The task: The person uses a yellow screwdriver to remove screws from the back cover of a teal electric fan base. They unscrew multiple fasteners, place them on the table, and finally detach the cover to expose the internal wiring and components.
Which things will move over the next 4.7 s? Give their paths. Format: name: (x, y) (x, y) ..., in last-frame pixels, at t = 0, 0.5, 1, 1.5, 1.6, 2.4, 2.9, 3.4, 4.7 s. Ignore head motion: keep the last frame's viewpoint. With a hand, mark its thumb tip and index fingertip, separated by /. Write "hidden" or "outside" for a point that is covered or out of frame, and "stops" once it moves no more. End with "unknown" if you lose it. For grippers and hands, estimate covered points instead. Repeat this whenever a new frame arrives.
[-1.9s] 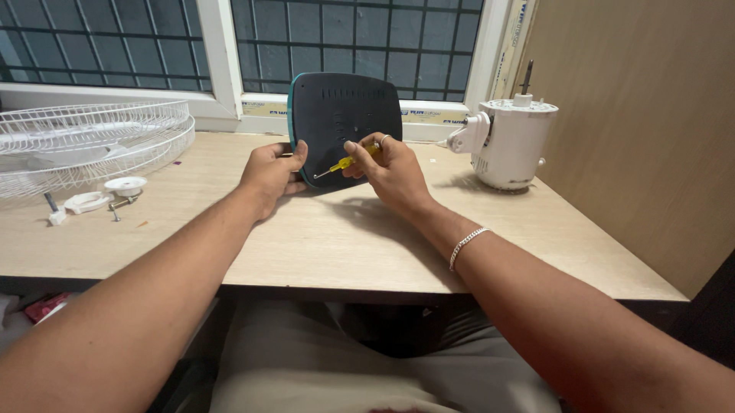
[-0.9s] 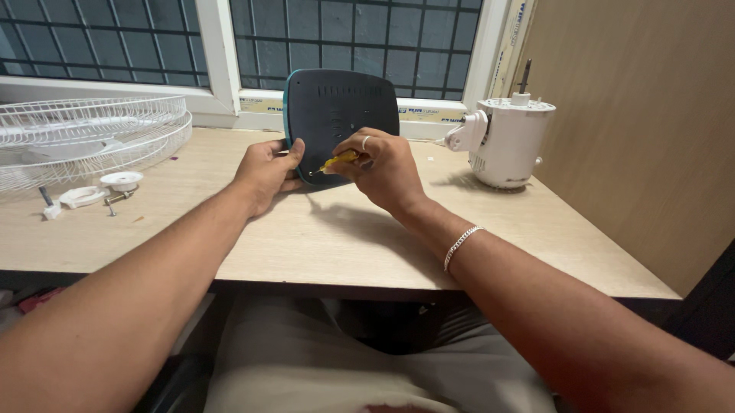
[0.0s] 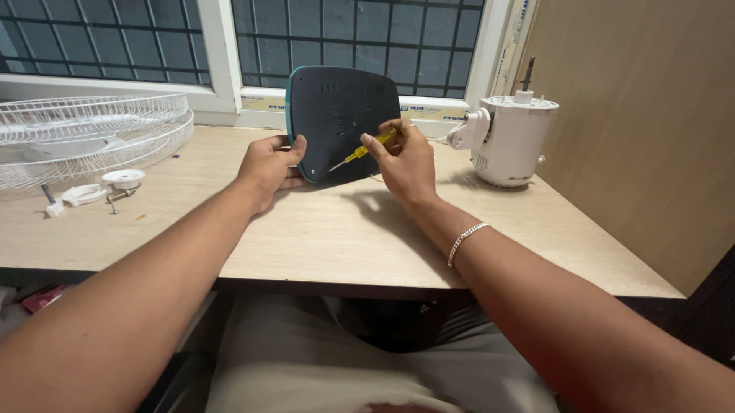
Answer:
yellow screwdriver: (361, 151) (364, 151) (363, 148) (351, 159) (349, 160) (348, 158) (347, 156) (343, 155) (340, 159)
right hand: (365, 138)/(381, 133) (368, 139)/(384, 138) (364, 140)/(373, 133) (357, 145)/(368, 143) (352, 147)/(365, 144) (346, 149)/(366, 148) (342, 154)/(344, 138) (338, 159)/(341, 130) (333, 168)/(331, 130)

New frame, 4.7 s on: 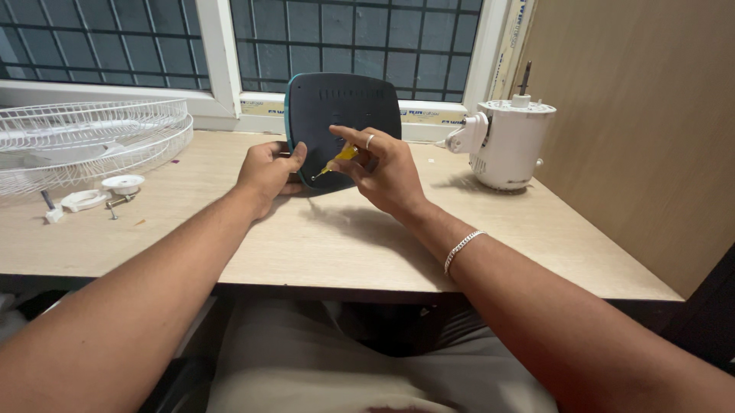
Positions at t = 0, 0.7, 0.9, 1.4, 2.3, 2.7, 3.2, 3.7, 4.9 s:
right hand: (331, 169)/(328, 131) (341, 162)/(329, 129) (333, 153)/(330, 122) (340, 161)/(333, 129) (342, 153)/(339, 129) (335, 158)/(336, 144) (338, 159)/(339, 139) (341, 155)/(339, 126) (346, 153)/(347, 128)

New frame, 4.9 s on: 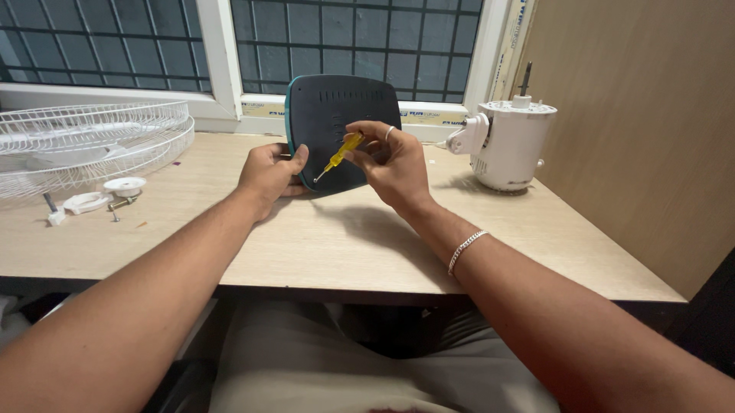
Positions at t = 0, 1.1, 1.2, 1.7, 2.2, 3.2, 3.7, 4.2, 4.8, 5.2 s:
yellow screwdriver: (340, 155) (340, 158) (340, 157) (360, 156) (361, 162) (358, 157) (356, 158) (350, 158) stops
left hand: (307, 148)/(308, 156) (307, 147)/(307, 156) (307, 148)/(307, 157) (316, 170)/(287, 103) (325, 187)/(331, 157) (323, 190)/(329, 176) (324, 189)/(328, 176) (320, 189)/(329, 173) stops
right hand: (346, 155)/(347, 129) (339, 154)/(337, 132) (346, 155)/(348, 124) (363, 129)/(367, 125) (356, 137)/(366, 136) (359, 139)/(374, 146) (353, 141)/(372, 151) (346, 152)/(353, 141) (345, 153)/(346, 133) (347, 153)/(348, 138)

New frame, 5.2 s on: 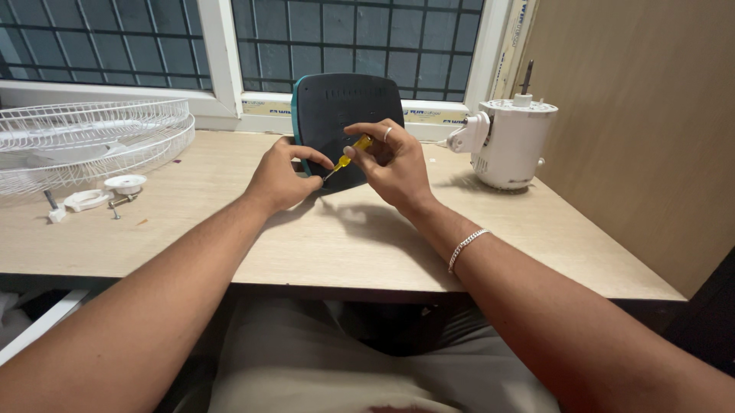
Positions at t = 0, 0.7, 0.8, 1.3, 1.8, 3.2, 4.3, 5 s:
yellow screwdriver: (349, 156) (346, 156) (346, 158) (347, 157) (348, 155) (347, 156) (374, 161) hidden
right hand: (347, 152)/(348, 136) (348, 145)/(350, 135) (344, 150)/(350, 142) (350, 157)/(349, 139) (346, 154)/(350, 135) (347, 152)/(349, 135) (370, 147)/(376, 122) (375, 189)/(372, 186)

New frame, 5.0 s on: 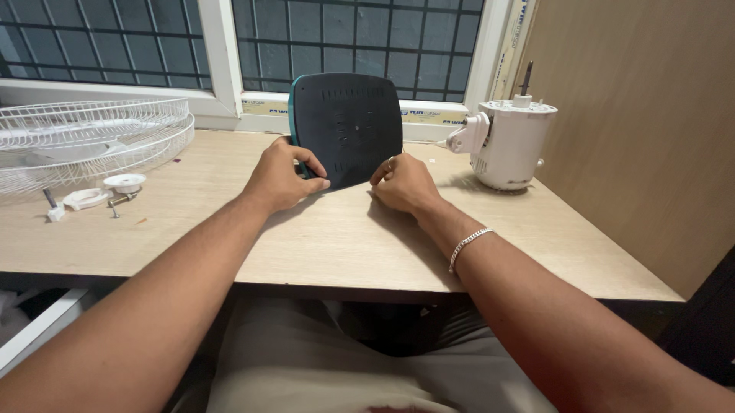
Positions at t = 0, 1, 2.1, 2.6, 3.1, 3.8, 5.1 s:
left hand: (325, 187)/(320, 178) (322, 183)/(322, 172) (329, 188)/(323, 176) (317, 186)/(324, 177) (333, 189)/(322, 180) (331, 156)/(318, 159) (347, 176)/(340, 178)
right hand: (374, 189)/(372, 185) (374, 184)/(369, 181) (372, 184)/(368, 181) (371, 184)/(367, 181) (370, 186)/(367, 182) (351, 174)/(351, 166) (343, 176)/(349, 178)

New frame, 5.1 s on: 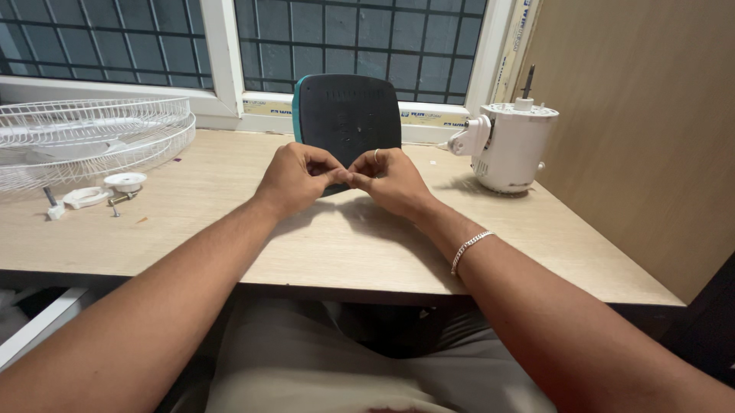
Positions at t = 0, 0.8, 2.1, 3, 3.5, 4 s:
left hand: (347, 177)/(341, 179) (336, 164)/(336, 165) (146, 194)/(140, 190) (107, 214)/(110, 205) (106, 193)/(111, 187) (304, 143)/(272, 151)
right hand: (343, 177)/(350, 179) (347, 178)/(344, 173) (250, 229)/(241, 227) (219, 225)/(220, 222) (224, 224)/(225, 222) (309, 205)/(300, 202)

